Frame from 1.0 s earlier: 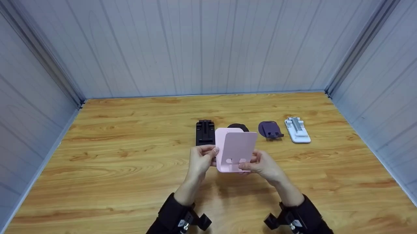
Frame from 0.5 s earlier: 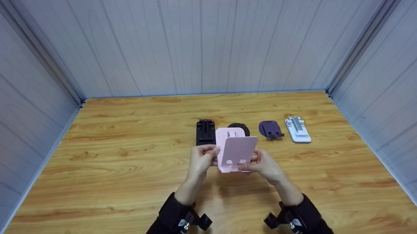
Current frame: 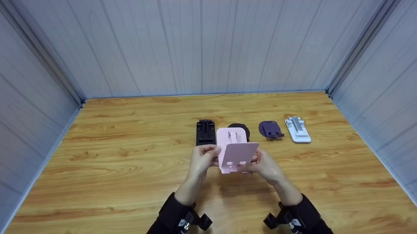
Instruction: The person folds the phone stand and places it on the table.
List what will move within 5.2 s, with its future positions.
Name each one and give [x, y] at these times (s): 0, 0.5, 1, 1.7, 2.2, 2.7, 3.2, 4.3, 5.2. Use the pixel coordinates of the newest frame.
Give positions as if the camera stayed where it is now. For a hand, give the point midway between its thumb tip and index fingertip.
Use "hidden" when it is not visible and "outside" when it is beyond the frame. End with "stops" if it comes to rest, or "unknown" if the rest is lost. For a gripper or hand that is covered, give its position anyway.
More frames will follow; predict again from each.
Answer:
pink folding phone stand: [235, 152] [234, 152] [232, 154] [232, 154] [230, 154] [228, 156] [227, 158] [227, 160] [235, 157]
left hand: [220, 148] [217, 138] [212, 138] [218, 136] [215, 137] [214, 137] [213, 137] [215, 140] [218, 143]
right hand: [235, 161] [235, 159] [233, 161] [233, 160] [231, 160] [230, 165] [229, 168] [238, 158] [241, 155]

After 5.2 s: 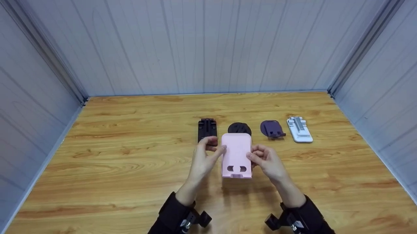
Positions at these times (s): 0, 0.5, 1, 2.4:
pink folding phone stand: [237, 155] [239, 152] [227, 148] [175, 134]
left hand: [220, 142] [228, 152] [215, 144] [162, 131]

